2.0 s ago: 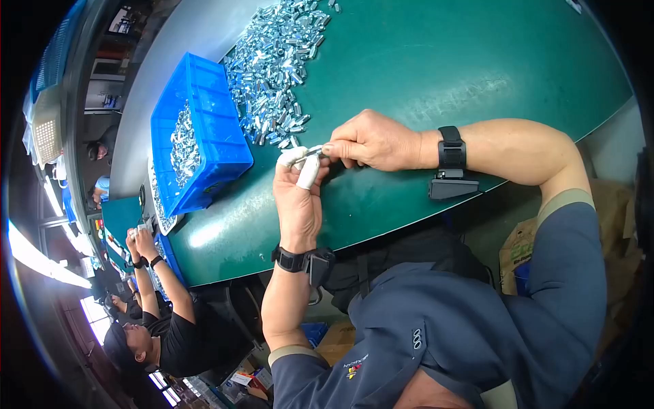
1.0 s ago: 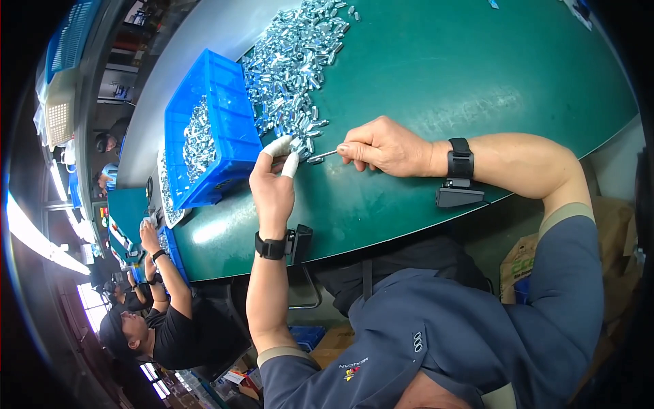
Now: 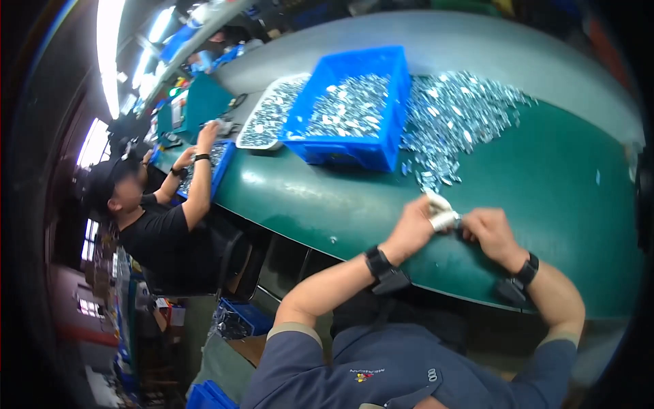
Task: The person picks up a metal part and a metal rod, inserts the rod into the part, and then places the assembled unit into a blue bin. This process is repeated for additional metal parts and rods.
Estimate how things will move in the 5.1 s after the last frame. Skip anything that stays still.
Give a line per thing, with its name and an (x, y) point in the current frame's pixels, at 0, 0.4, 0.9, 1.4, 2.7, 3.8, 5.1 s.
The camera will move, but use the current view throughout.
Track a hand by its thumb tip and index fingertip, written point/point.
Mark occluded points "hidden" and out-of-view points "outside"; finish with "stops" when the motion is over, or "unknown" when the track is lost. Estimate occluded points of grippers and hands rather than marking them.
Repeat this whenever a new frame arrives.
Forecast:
thin metal rod: (461, 221) (466, 207) (466, 214) (467, 218) (470, 219) (469, 217) (469, 210)
left hand: (449, 215)/(448, 207) (455, 213)/(454, 203) (456, 217)/(457, 209) (456, 219)/(458, 212) (458, 219)/(460, 213) (457, 215)/(459, 211) (451, 211)/(453, 205)
right hand: (465, 216)/(464, 229) (469, 210)/(469, 217) (471, 210)/(471, 218) (472, 215)/(473, 224) (476, 215)/(478, 226) (474, 217)/(477, 225) (480, 204)/(481, 218)

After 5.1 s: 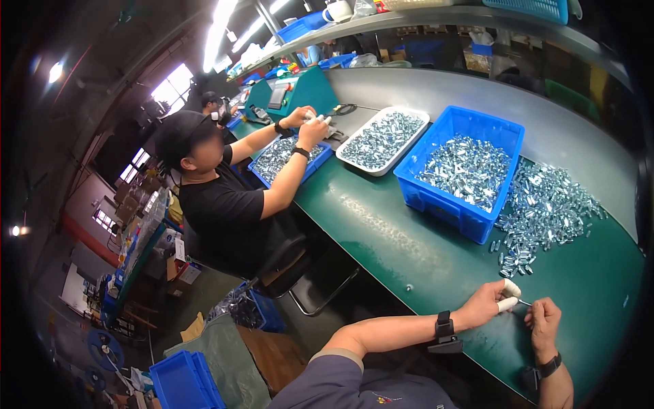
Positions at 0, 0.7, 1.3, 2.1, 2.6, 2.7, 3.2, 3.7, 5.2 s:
thin metal rod: (525, 303) (548, 283) (521, 288) (516, 295) (518, 299) (519, 300) (521, 304) (525, 291) (523, 286)
silver hex metal fitting: hidden hidden (501, 275) (504, 289) (509, 295) (510, 296) (515, 302) hidden hidden
left hand: (514, 299)/(517, 294) (509, 287)/(514, 279) (499, 282)/(506, 270) (498, 296)/(519, 281) (511, 310)/(536, 295) (514, 307)/(536, 291) (513, 307)/(518, 299) (493, 251)/(504, 239) (496, 227)/(501, 214)
right hand: (536, 301)/(531, 312) (559, 289)/(549, 299) (535, 292)/(529, 298) (526, 297)/(525, 301) (520, 308)/(520, 311) (524, 305)/(523, 310) (531, 302)/(525, 314) (540, 291)/(532, 304) (538, 293)/(530, 305)

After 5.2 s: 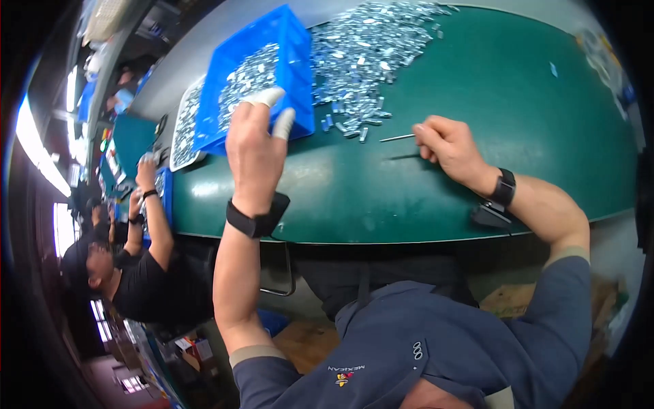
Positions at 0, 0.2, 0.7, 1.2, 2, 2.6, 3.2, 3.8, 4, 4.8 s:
thin metal rod: (399, 137) (399, 143) (398, 146) (394, 148) (396, 135) (396, 141) (397, 155) (400, 138) (400, 140) (393, 147)
silver hex metal fitting: hidden (361, 141) (364, 148) (367, 153) (318, 116) hidden hidden hidden hidden hidden
silver hex metal fitting: hidden hidden hidden (370, 137) (370, 137) (374, 144) (385, 158) hidden hidden hidden
left hand: (305, 112)/(296, 97) (363, 149)/(361, 132) (365, 154)/(368, 141) (367, 154)/(360, 143) (322, 127)/(314, 114) (370, 151)/(369, 140) (384, 163)/(382, 152) (303, 113)/(300, 100) (312, 108)/(307, 91) (329, 164)/(329, 152)
right hand: (423, 131)/(426, 148) (417, 132)/(421, 150) (413, 138)/(419, 154) (411, 139)/(416, 153) (415, 131)/(418, 155) (415, 134)/(413, 141) (408, 145)/(415, 163) (417, 129)/(418, 154) (416, 130)/(418, 155) (408, 140)/(414, 160)

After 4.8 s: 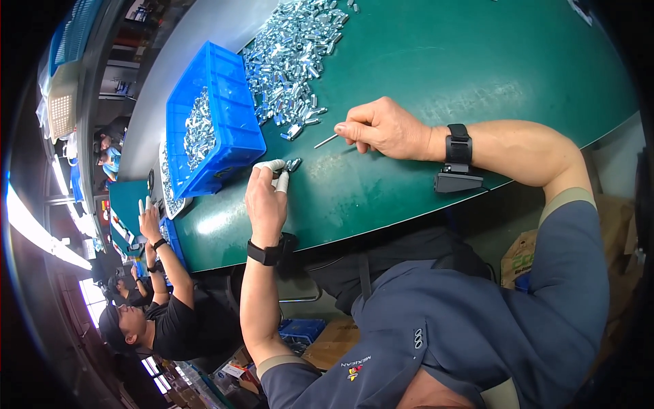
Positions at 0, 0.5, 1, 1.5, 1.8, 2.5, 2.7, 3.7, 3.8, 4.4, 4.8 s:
thin metal rod: (327, 140) (331, 150) (326, 135) (327, 148) (334, 148) (333, 131) (330, 139) (330, 142) (330, 141) (328, 158) (332, 155)
silver hex metal fitting: (285, 167) (318, 160) (214, 145) hidden hidden hidden hidden hidden hidden hidden hidden
silver hex metal fitting: (295, 165) (295, 165) (295, 165) (306, 162) (322, 157) hidden hidden hidden hidden hidden hidden
silver hex metal fitting: hidden hidden hidden hidden hidden hidden hidden (278, 164) (281, 172) (311, 169) (318, 164)
left hand: (286, 174)/(281, 163) (317, 167)/(314, 155) (229, 155)/(220, 143) (305, 169)/(299, 159) (323, 164)/(318, 153) (221, 120)/(215, 102) (260, 115)/(263, 102) (282, 169)/(277, 157) (282, 177)/(278, 164) (315, 179)/(310, 165) (323, 173)/(318, 159)
right hand: (338, 128)/(355, 144) (338, 144)/(353, 154) (339, 122)/(354, 143) (341, 137)/(350, 145) (340, 139)/(353, 151) (343, 117)/(358, 138) (339, 122)/(355, 143) (339, 129)/(356, 144) (338, 130)/(355, 145) (338, 146)/(356, 156) (340, 148)/(358, 155)

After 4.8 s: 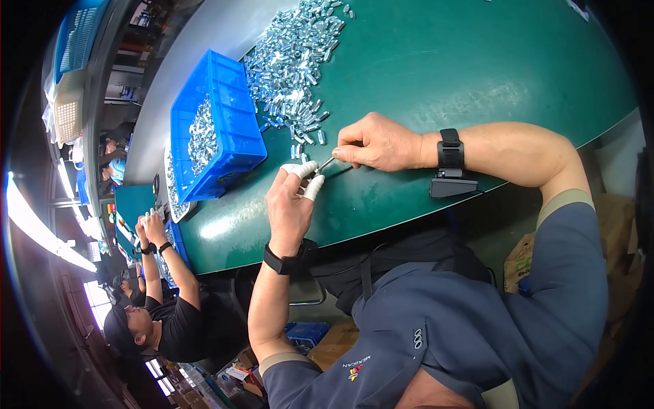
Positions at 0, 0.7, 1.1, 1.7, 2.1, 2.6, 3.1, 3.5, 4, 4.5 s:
thin metal rod: (327, 163) (332, 152) (327, 145) (323, 156) (324, 158) (342, 159) (324, 139) (328, 147) (344, 152) (326, 161)
silver hex metal fitting: hidden hidden (290, 154) (303, 169) (306, 168) (330, 167) hidden hidden hidden hidden
silver hex metal fitting: hidden hidden hidden hidden hidden hidden (290, 153) (297, 161) (311, 177) (313, 174)
left hand: (320, 180)/(314, 167) (316, 173)/(309, 163) (256, 158)/(247, 145) (303, 177)/(298, 168) (312, 175)/(306, 166) (330, 171)/(323, 164) (271, 161)/(262, 143) (300, 171)/(296, 154) (314, 180)/(305, 173) (320, 179)/(312, 173)
right hand: (334, 155)/(353, 162) (344, 138)/(358, 154) (338, 128)/(351, 146) (334, 145)/(348, 156) (335, 148)/(348, 157) (344, 145)/(361, 161) (336, 122)/(350, 142) (338, 131)/(353, 150) (346, 136)/(360, 152) (338, 150)/(349, 163)

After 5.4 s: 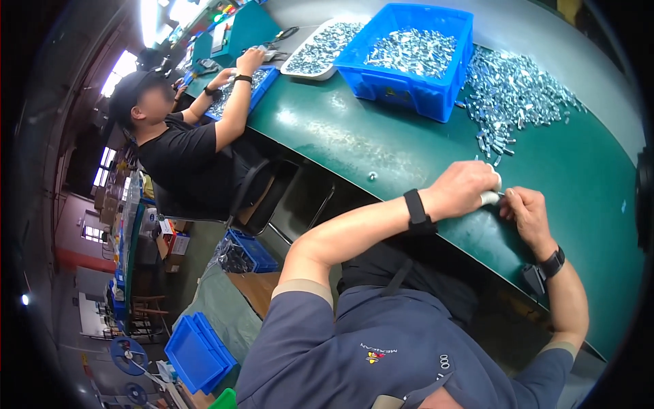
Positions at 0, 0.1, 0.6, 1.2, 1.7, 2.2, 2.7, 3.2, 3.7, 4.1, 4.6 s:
thin metal rod: (502, 193) (504, 195) (507, 172) (500, 177) (497, 181) (497, 186) (509, 172) (501, 169) (499, 177) (496, 196) (491, 178)
silver hex metal fitting: (496, 163) (496, 163) (496, 163) (482, 169) (497, 179) (508, 187) hidden hidden hidden hidden hidden
silver hex metal fitting: hidden hidden hidden hidden hidden hidden hidden (468, 148) (481, 169) (486, 187) (483, 170)
left hand: (492, 194)/(491, 185) (494, 199)/(494, 190) (450, 82)/(447, 67) (461, 171)/(469, 158) (476, 181)/(476, 170) (484, 187)/(485, 177) (465, 102)/(469, 88) (463, 150)/(467, 143) (475, 173)/(483, 164) (477, 188)/(486, 177) (476, 173)/(481, 164)
right hand: (509, 189)/(503, 204) (511, 189)/(505, 206) (524, 170)/(512, 188) (516, 175)/(505, 191) (509, 179)/(502, 194) (506, 181)/(498, 200) (525, 168)/(511, 188) (514, 175)/(505, 187) (513, 186)/(509, 193) (509, 194)/(504, 207) (502, 179)/(494, 194)

